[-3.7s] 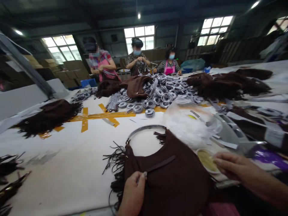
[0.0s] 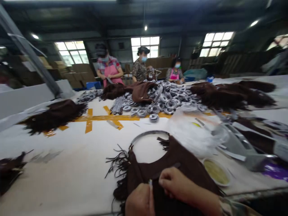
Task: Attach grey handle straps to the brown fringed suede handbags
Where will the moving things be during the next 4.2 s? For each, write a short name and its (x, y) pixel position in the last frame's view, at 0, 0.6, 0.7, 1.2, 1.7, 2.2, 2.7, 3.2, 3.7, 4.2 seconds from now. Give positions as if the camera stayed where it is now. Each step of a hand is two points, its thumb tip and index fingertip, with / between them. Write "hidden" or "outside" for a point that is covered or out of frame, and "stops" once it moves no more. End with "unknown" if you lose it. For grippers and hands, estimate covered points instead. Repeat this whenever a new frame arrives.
brown fringed suede handbag: hidden (160, 185) (161, 187) (162, 190) (163, 180) (163, 183) (162, 185) (162, 180) stops
right hand: (160, 184)/(160, 190) (155, 179)/(149, 187) (154, 179)/(152, 186) (152, 183)/(151, 186) (154, 191)/(151, 190) (163, 180)/(155, 179) (149, 181)/(146, 184) (153, 185)/(151, 188) (156, 191)/(147, 188) (152, 186)/(147, 186)

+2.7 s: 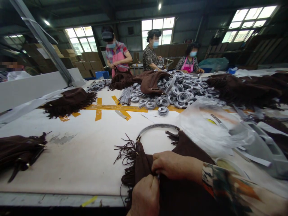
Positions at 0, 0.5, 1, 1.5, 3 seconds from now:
brown fringed suede handbag: (172, 179) (171, 173) (171, 173) (172, 173) (182, 188)
small grey plastic wrapper strip: hidden hidden hidden (154, 177) (187, 173)
left hand: (155, 181)/(158, 187) (153, 181)/(158, 186) (157, 174)/(157, 183) (155, 176)/(155, 185) (154, 168)/(156, 164)
right hand: (158, 172)/(155, 175) (162, 177)/(160, 179) (165, 183)/(156, 179) (162, 178)/(157, 177) (202, 174)/(194, 165)

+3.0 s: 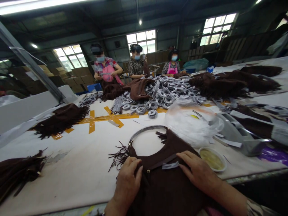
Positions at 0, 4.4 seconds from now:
brown fringed suede handbag: (166, 179) (161, 168)
left hand: (141, 167)/(143, 162) (145, 172)/(148, 167)
right hand: (182, 164)/(176, 157) (155, 176)/(149, 171)

